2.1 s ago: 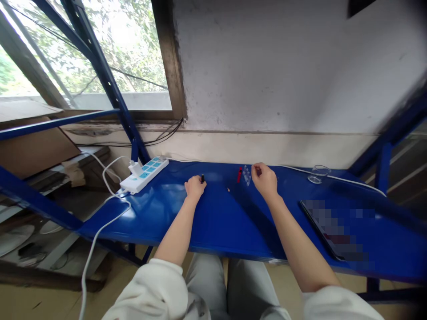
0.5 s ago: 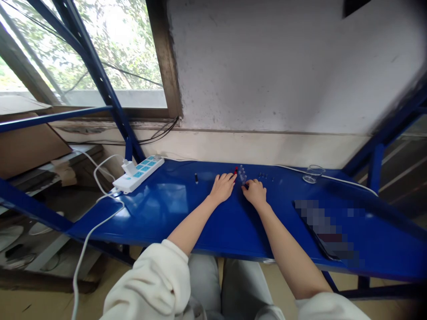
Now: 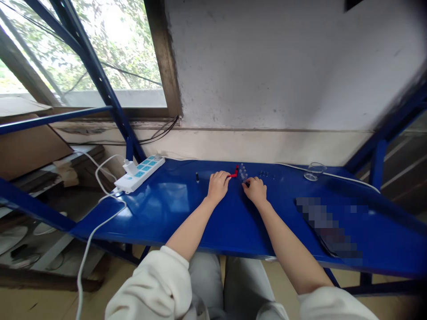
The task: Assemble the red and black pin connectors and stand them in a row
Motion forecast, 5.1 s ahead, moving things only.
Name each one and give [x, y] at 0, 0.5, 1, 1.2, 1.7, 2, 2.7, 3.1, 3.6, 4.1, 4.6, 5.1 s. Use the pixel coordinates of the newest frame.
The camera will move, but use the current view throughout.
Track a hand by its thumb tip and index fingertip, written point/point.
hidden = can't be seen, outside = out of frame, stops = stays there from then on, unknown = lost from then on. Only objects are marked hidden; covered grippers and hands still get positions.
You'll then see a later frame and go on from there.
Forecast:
red pin connector: [233, 176] [235, 177] [234, 177] [234, 177] [239, 180] [239, 181] [206, 178] [203, 178] stops
left hand: [230, 177]/[231, 176] [232, 178]/[233, 177] [230, 177]/[232, 176] [230, 177]/[233, 175] [235, 181]/[240, 176] [234, 178]/[236, 174] [182, 173]/[186, 172] [183, 173]/[187, 172] [226, 181]/[230, 172] [233, 178]/[237, 172] [230, 173]/[231, 173] [225, 178]/[226, 176]
right hand: [244, 183]/[246, 182] [244, 183]/[244, 183] [241, 185]/[242, 186] [241, 185]/[242, 186] [239, 184]/[240, 185] [238, 185]/[239, 185] [205, 182]/[207, 182] [202, 183]/[204, 183] [230, 179]/[233, 181] [243, 180]/[246, 179] stops

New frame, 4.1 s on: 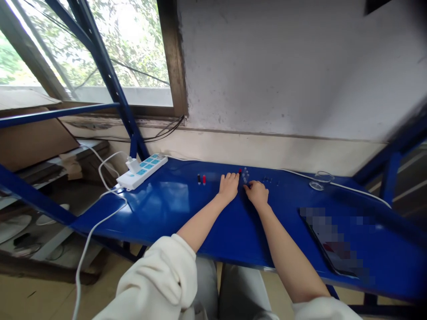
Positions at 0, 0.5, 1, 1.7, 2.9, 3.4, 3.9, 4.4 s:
red pin connector: hidden [234, 176] [230, 181] [230, 180] [234, 187] [214, 179] [209, 181] [209, 180]
left hand: [236, 182]/[240, 175] [233, 176]/[234, 177] [228, 181]/[228, 180] [225, 180]/[226, 179] [230, 184]/[231, 181] [194, 171]/[200, 172] [195, 172]/[201, 173] [231, 180]/[234, 172]
right hand: [246, 185]/[248, 184] [245, 183]/[247, 183] [246, 182]/[246, 183] [236, 188]/[235, 189] [234, 188]/[235, 189] [214, 183]/[215, 183] [209, 185]/[211, 184] [240, 184]/[238, 182]

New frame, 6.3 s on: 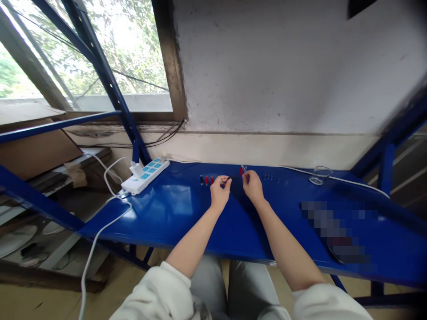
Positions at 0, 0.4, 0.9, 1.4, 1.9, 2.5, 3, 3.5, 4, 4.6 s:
black pin connector: [228, 180] [228, 179] [228, 179] [232, 180] [231, 179] [227, 180] [218, 179] stops
red pin connector: [241, 172] [241, 172] [241, 172] [241, 172] [241, 172] [241, 172] [241, 172] [241, 172] [237, 170] [237, 181]
clear connector insert: [244, 170] [241, 174] [242, 175] [239, 177] hidden hidden hidden hidden hidden hidden
left hand: [231, 180]/[229, 178] [230, 179]/[228, 178] [230, 179]/[228, 179] [233, 180]/[231, 179] [230, 178]/[228, 175] [210, 172]/[212, 172] [207, 172]/[209, 173] [238, 187]/[240, 190] [236, 186]/[238, 184] [232, 184]/[236, 179]
right hand: [244, 176]/[243, 176] [247, 170]/[247, 174] [248, 170]/[247, 174] [241, 174]/[242, 177] [236, 178]/[235, 179] [224, 184]/[226, 184] [216, 187]/[219, 186] [245, 177]/[250, 174] [235, 173]/[237, 175] [238, 182]/[236, 183]

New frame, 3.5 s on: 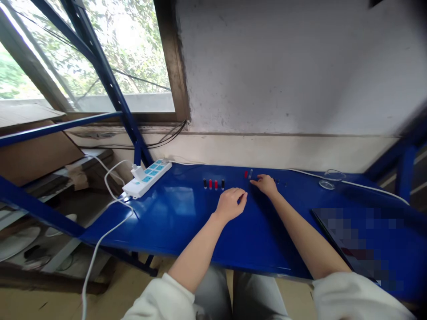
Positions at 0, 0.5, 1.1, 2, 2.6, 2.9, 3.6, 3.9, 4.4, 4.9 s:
red pin connector: [247, 174] [242, 174] [244, 187] [238, 182] [242, 186] [240, 183] [230, 184] stops
clear connector insert: [252, 172] hidden hidden [244, 183] hidden hidden hidden hidden hidden hidden
left hand: [244, 193]/[246, 196] [242, 192]/[245, 189] [237, 189]/[242, 183] [233, 182]/[232, 182] [239, 187]/[236, 185] [234, 183]/[232, 182] [224, 179]/[226, 182] [239, 190]/[238, 195] stops
right hand: [251, 180]/[256, 177] [240, 176]/[242, 178] [244, 186]/[242, 187] [244, 185]/[241, 182] [243, 186]/[240, 179] [240, 187]/[239, 186] [229, 190]/[230, 188] [246, 188]/[244, 184] stops

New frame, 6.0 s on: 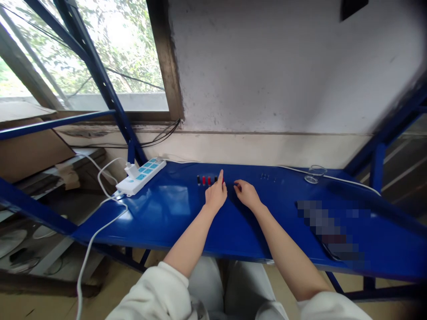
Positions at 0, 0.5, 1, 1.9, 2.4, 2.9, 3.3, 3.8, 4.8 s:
red pin connector: hidden [229, 179] [234, 181] [224, 177] [229, 184] [230, 185] [237, 178] [239, 173] [239, 172]
clear connector insert: hidden hidden hidden [234, 177] [224, 176] [232, 178] [243, 173] [243, 168] [243, 169]
left hand: [225, 184]/[222, 171] [225, 181]/[228, 178] [230, 181]/[230, 179] [220, 175]/[222, 178] [227, 178]/[228, 180] [228, 179]/[230, 180] [227, 181]/[230, 182] [229, 188]/[232, 189] [224, 187]/[217, 172]
right hand: [236, 186]/[233, 183] [238, 180]/[236, 183] [240, 176]/[240, 187] [242, 175]/[240, 177] [232, 182]/[229, 181] [229, 186]/[229, 187] [236, 180]/[239, 182] [239, 173]/[240, 174] [245, 179]/[244, 178]

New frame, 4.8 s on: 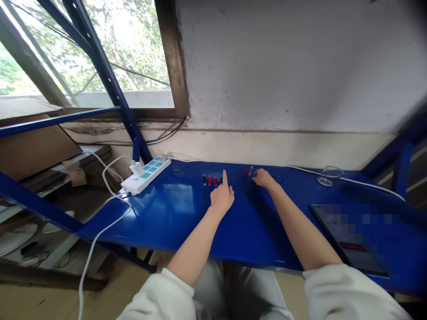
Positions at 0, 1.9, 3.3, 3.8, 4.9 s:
black pin connector: [222, 180] [234, 180] [239, 184] [250, 176] [246, 175]
left hand: [232, 188]/[224, 172] [227, 175]/[229, 188] [237, 180]/[240, 180] [235, 186]/[238, 183] [232, 187]/[229, 175]
right hand: [253, 179]/[252, 178] [243, 175]/[245, 187] [238, 189]/[240, 190] [249, 179]/[251, 180] [248, 178]/[251, 180]

